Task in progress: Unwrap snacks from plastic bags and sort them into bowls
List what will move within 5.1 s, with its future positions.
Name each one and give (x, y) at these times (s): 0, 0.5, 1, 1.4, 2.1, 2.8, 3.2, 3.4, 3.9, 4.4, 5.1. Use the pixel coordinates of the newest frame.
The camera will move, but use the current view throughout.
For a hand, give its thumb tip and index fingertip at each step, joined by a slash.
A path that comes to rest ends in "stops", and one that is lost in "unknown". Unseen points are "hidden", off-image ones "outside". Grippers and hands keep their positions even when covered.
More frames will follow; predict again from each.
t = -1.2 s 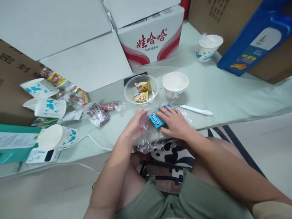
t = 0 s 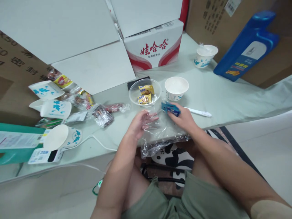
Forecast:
blue biscuit packets: (170, 109) (162, 80) (148, 93) stops
clear plastic wrap: (162, 133) (164, 122) (153, 115) (158, 129) (165, 125) (168, 124) (164, 127) (164, 124) (164, 126) (162, 130) (161, 128)
left hand: (150, 112)/(147, 115) (146, 116)/(143, 118) (144, 116)/(142, 119) (144, 117)/(142, 120) (148, 126)/(144, 122) (155, 133)/(152, 137) (141, 139)/(150, 129) (151, 152)/(150, 129) (146, 135)/(146, 136) (148, 144)/(147, 146) (140, 152)/(134, 157)
right hand: (168, 113)/(167, 106) (158, 88)/(162, 87) (144, 91)/(142, 82) (181, 117)/(168, 107) (187, 124)/(185, 127) (182, 139)/(178, 117) (184, 124)/(182, 127) (189, 116)/(186, 120) (187, 121)/(186, 121) (183, 118)/(183, 123) (181, 109)/(181, 105)

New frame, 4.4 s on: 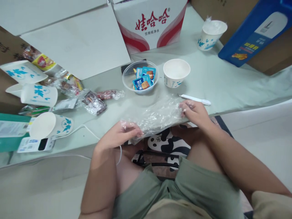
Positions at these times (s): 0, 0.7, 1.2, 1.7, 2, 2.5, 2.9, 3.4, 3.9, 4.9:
clear plastic wrap: (157, 118) (156, 117) (159, 117) (166, 108) (164, 121) (172, 121) (172, 109) (159, 123) (161, 111) (165, 104)
left hand: (142, 133)/(141, 135) (134, 140)/(128, 146) (150, 120)/(150, 108) (155, 114)/(146, 103) (164, 118)/(155, 99) (169, 120)/(164, 101) (160, 113)/(162, 111) (157, 101)/(150, 104) (158, 111)/(157, 108) (155, 107)/(151, 99)
right hand: (181, 106)/(180, 111) (179, 97)/(179, 92) (175, 100)/(172, 102) (179, 110)/(183, 90) (176, 114)/(172, 107) (190, 116)/(184, 115) (185, 113)/(182, 110) (168, 117)/(168, 114) (164, 112)/(167, 110) (168, 109)/(171, 108)

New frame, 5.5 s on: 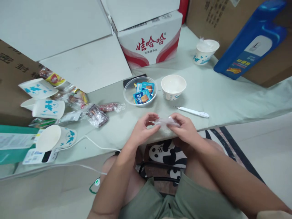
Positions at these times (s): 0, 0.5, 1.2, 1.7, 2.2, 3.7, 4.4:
clear plastic wrap: (163, 123) (171, 87) (174, 90) stops
red snack bars: (108, 107) (108, 107) (108, 107) (107, 108) (112, 93) (152, 120) (152, 122)
clear plastic wrap: (112, 107) (112, 107) (112, 107) (107, 108) (109, 91) (152, 121) (152, 122)
left hand: (161, 126)/(158, 119) (151, 118)/(149, 113) (128, 116)/(127, 115) (97, 122)/(97, 126) (105, 117)/(110, 118) (152, 123)/(152, 114) (157, 123)/(156, 116)
right hand: (167, 125)/(168, 123) (174, 84)/(170, 84) (144, 78)/(152, 80) (111, 111)/(113, 108) (120, 108)/(123, 108) (149, 134)/(158, 128) (158, 125)/(152, 114)

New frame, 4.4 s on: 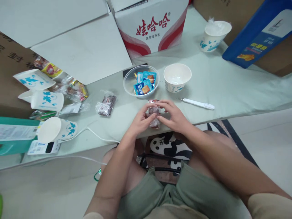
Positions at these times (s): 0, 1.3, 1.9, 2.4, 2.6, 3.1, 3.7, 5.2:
red snack bars: (154, 113) (154, 107) (149, 104) (154, 112) (156, 115) (160, 112) (156, 111) (153, 116)
clear plastic wrap: (154, 113) (154, 107) (149, 104) (153, 112) (155, 115) (158, 112) (155, 111) (155, 111)
white utility knife: (198, 103) (165, 111) (167, 114) (189, 102) (195, 105) stops
left hand: (159, 114)/(158, 107) (158, 110)/(153, 106) (153, 107)/(148, 108) unknown
right hand: (159, 116)/(154, 105) (159, 108)/(158, 111) (168, 117)/(168, 117) (185, 103)/(184, 100) (164, 120)/(161, 109) (186, 108)/(180, 109) (171, 114)/(167, 111) (161, 114)/(159, 114)

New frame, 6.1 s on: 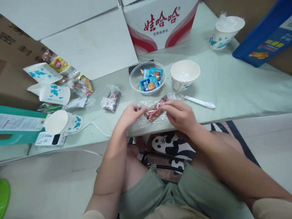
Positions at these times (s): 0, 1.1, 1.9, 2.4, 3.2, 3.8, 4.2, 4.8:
red snack bars: (156, 109) (157, 113) (183, 101) (210, 89) (146, 76) stops
clear plastic wrap: (155, 111) (150, 112) (155, 101) (154, 111) (154, 112) (162, 114) (159, 115) (158, 116)
left hand: (147, 107)/(143, 114) (149, 113)/(149, 116) (136, 104)/(133, 104) (130, 108)/(125, 109) (134, 114)/(131, 117) (143, 102)/(139, 103) (138, 100)/(134, 104) (132, 92)/(130, 99)
right hand: (165, 108)/(159, 110) (160, 113)/(157, 112) (174, 104)/(178, 99) (229, 68)/(219, 74) (171, 116)/(170, 105) (181, 108)/(177, 101) (181, 96)/(179, 104) (178, 103)/(183, 101)

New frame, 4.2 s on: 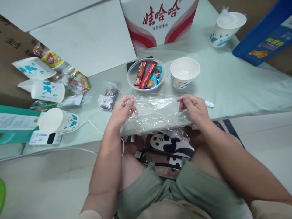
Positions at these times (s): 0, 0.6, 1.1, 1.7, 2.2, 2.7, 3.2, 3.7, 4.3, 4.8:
clear plastic wrap: (157, 114) (156, 115) (161, 115) (163, 116) (163, 110) (162, 110) (164, 110) (167, 130) (173, 129) (170, 113)
left hand: (137, 98)/(132, 103) (130, 90)/(128, 97) (139, 101)/(134, 101) (128, 98)/(129, 106) (142, 110)/(134, 93) (143, 105)/(136, 102) (132, 99)/(132, 107) (146, 120)/(148, 113) (174, 121)/(175, 109) (165, 104)/(162, 101)
right hand: (181, 95)/(178, 103) (178, 102)/(182, 100) (182, 102)/(186, 101) (204, 97)/(198, 105) (184, 107)/(194, 87) (182, 106)/(188, 102) (205, 99)/(195, 107) (173, 114)/(169, 108) (168, 126)/(162, 122) (171, 113)/(170, 99)

